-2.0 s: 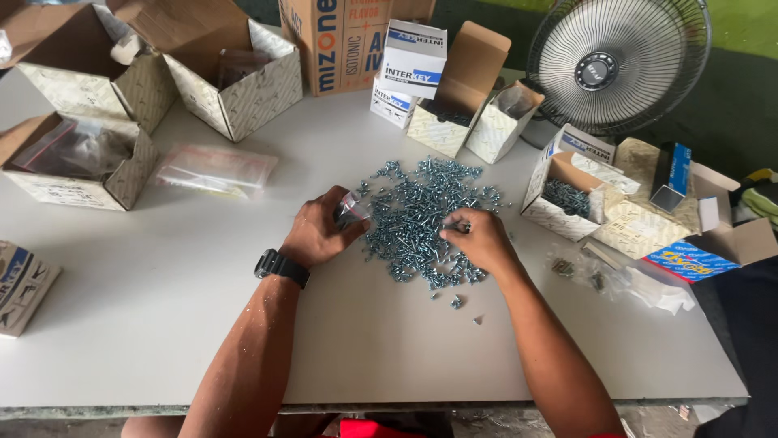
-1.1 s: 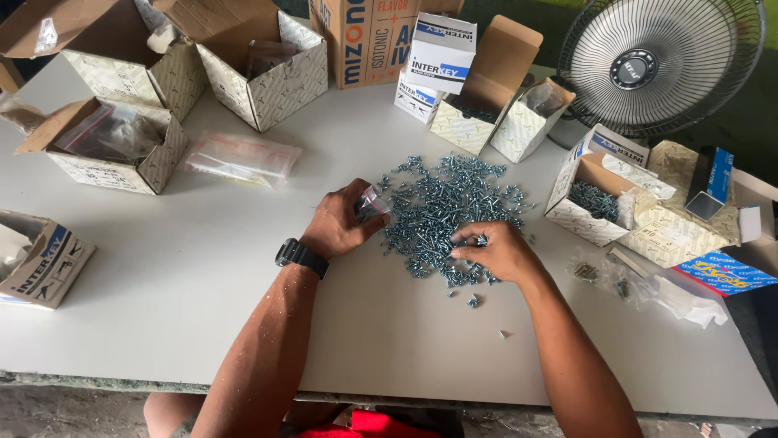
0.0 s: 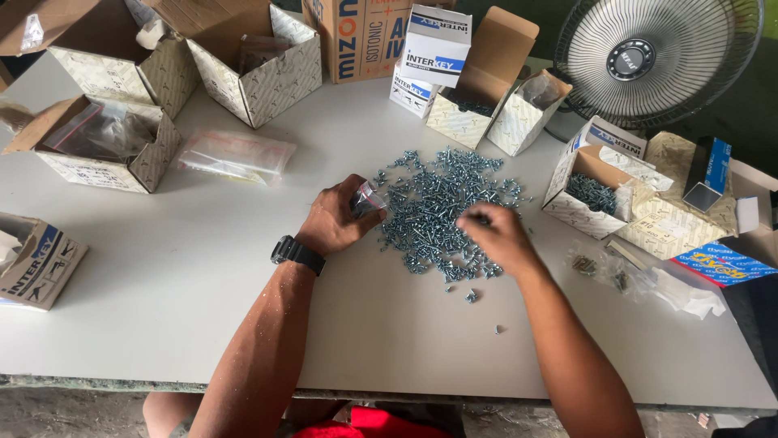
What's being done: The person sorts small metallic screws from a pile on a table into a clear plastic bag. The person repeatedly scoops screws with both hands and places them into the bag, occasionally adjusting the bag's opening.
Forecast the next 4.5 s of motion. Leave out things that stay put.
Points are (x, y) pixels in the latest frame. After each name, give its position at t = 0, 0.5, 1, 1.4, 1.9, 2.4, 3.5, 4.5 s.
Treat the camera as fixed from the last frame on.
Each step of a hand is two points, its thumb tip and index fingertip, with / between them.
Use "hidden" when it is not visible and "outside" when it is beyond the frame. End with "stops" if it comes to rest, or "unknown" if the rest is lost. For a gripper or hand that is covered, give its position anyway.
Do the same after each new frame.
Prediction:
small clear plastic bag: (366, 200) (367, 200) (366, 199) (368, 199) (381, 207) (382, 197) (373, 198) (368, 192)
left hand: (383, 214)/(370, 193) (382, 214)/(371, 194) (383, 214)/(368, 193) (383, 214)/(370, 193) (394, 228)/(380, 195) (390, 223)/(376, 191) stops
right hand: (461, 221)/(460, 223) (456, 257)/(455, 249) (497, 208)/(484, 218) (457, 239)/(458, 235) (469, 198)/(460, 199) (402, 198)/(381, 183) (384, 195)/(371, 182) (367, 174)/(365, 149)

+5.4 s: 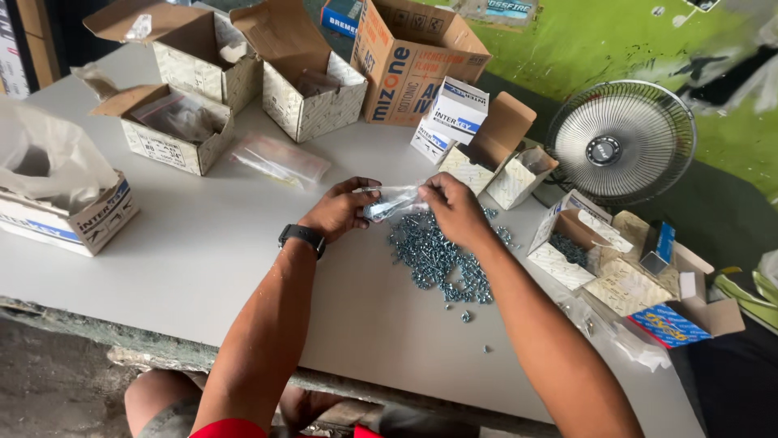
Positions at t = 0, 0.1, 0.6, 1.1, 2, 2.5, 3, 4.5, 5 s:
small clear plastic bag: (391, 203) (391, 205) (372, 211) (381, 209) (376, 194) (371, 189) (374, 192) (359, 177) (377, 187)
left hand: (379, 195)/(378, 188) (380, 192)/(375, 183) (365, 220)/(365, 197) (381, 225)/(381, 195) (392, 205)/(378, 186) (390, 197)/(377, 181) (398, 208)/(387, 185) (377, 173)/(367, 168) (388, 197)/(376, 176)
right hand: (421, 193)/(420, 196) (415, 193)/(416, 196) (426, 213)/(428, 209) (450, 324)/(501, 266) (489, 245)/(506, 231) (482, 246)/(496, 225) (478, 218)/(493, 202) (432, 217)/(437, 192) (378, 218)/(394, 194)

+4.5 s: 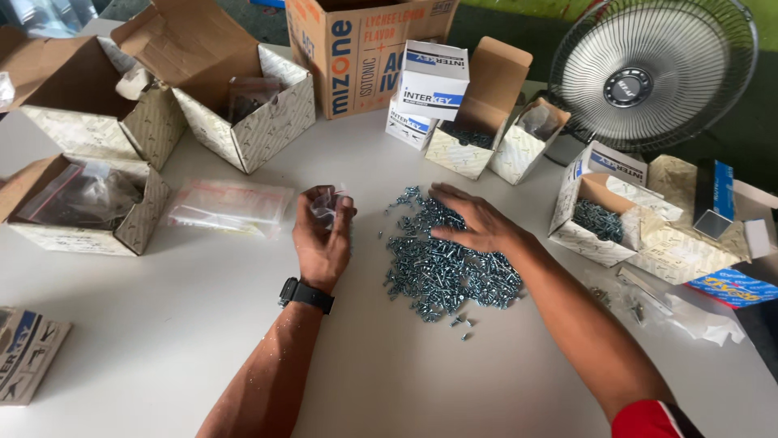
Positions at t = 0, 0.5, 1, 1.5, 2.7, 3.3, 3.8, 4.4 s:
small clear plastic bag: (326, 207) (351, 211) (364, 216) (356, 215) (389, 248) (389, 242) (354, 228) (394, 250)
pile of small bluish metal screws: (450, 258) (454, 264) (467, 250) (459, 252) (465, 256) (457, 255) stops
left hand: (346, 198)/(334, 192) (368, 220)/(348, 196) (379, 227)/(358, 201) (369, 222)/(355, 199) (391, 259)/(390, 231) (404, 257)/(397, 226) (373, 223)/(363, 213) (409, 270)/(397, 238)
right hand: (426, 231)/(428, 191) (363, 243)/(377, 205) (383, 358)/(371, 281) (420, 278)/(436, 224) (471, 231)/(477, 202) (466, 241)/(461, 235) (455, 256)/(455, 249) (430, 243)/(424, 239)

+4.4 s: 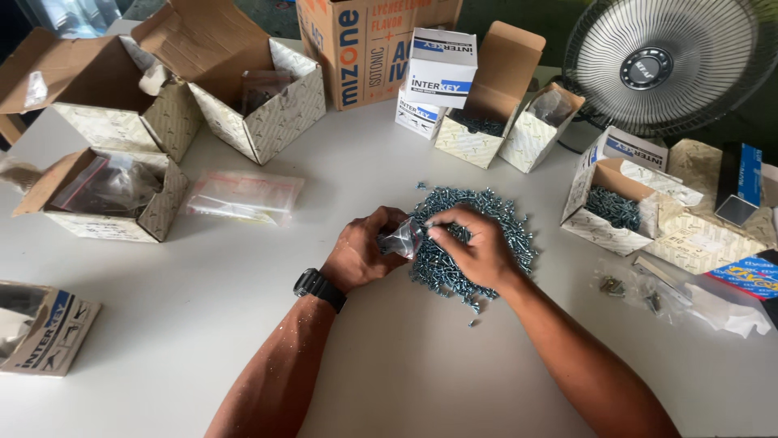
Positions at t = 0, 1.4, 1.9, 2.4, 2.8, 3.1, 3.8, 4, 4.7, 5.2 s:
small clear plastic bag: (400, 238) (389, 225) (390, 224) (388, 225) (391, 228) (391, 228) (380, 219) (373, 217) (388, 230) (394, 228)
left hand: (415, 258)/(404, 226) (410, 242)/(400, 212) (409, 242)/(399, 213) (410, 244)/(399, 215) (407, 247)/(399, 215) (408, 247)/(399, 216) (401, 236)/(393, 209) (400, 230)/(389, 203) (409, 250)/(400, 214) (411, 250)/(402, 213)
right hand: (435, 231)/(430, 227) (478, 223)/(473, 214) (475, 243)/(475, 236) (491, 210)/(491, 207) (470, 222)/(463, 213) (478, 215)/(476, 216) (473, 221)/(478, 216) (476, 213)/(475, 216) (422, 222)/(398, 198) (484, 222)/(486, 206)

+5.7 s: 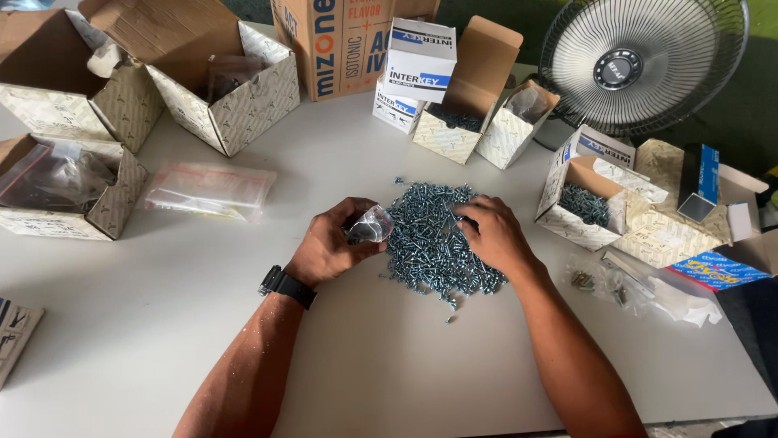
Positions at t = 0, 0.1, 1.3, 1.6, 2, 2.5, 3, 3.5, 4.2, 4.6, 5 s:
right hand: (461, 222)/(455, 213) (464, 222)/(457, 214) (454, 223)/(450, 220) (458, 229)/(457, 223) (457, 227)/(456, 220) (451, 217)/(451, 212) (393, 216)/(391, 204) (439, 226)/(440, 213) (450, 250)/(450, 239) (450, 242)/(449, 241) (425, 225)/(422, 217)

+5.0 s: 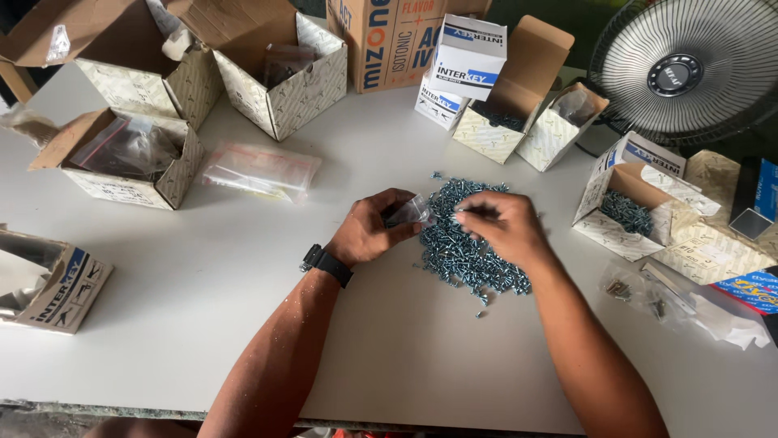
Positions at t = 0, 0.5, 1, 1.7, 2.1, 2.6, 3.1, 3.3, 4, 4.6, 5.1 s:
small clear plastic bag: (410, 213) (412, 214) (415, 216) (412, 220) (415, 224) stops
left hand: (419, 228)/(415, 206) (419, 228)/(417, 203) (411, 226)/(418, 203) (410, 228)/(419, 207) (407, 235)/(420, 210) (399, 240)/(419, 211) (401, 237)/(421, 211) (400, 240)/(419, 212) (397, 239)/(420, 210) (398, 231)/(416, 208) (405, 222)/(410, 210)
right hand: (464, 219)/(462, 211) (438, 209)/(434, 203) (447, 210)/(441, 204) (491, 201)/(475, 200) (429, 231)/(428, 232) (425, 235)/(426, 232) (428, 233)/(429, 236) (426, 234)/(425, 233) (453, 231)/(448, 223) (430, 227)/(426, 226) (446, 228)/(427, 207)

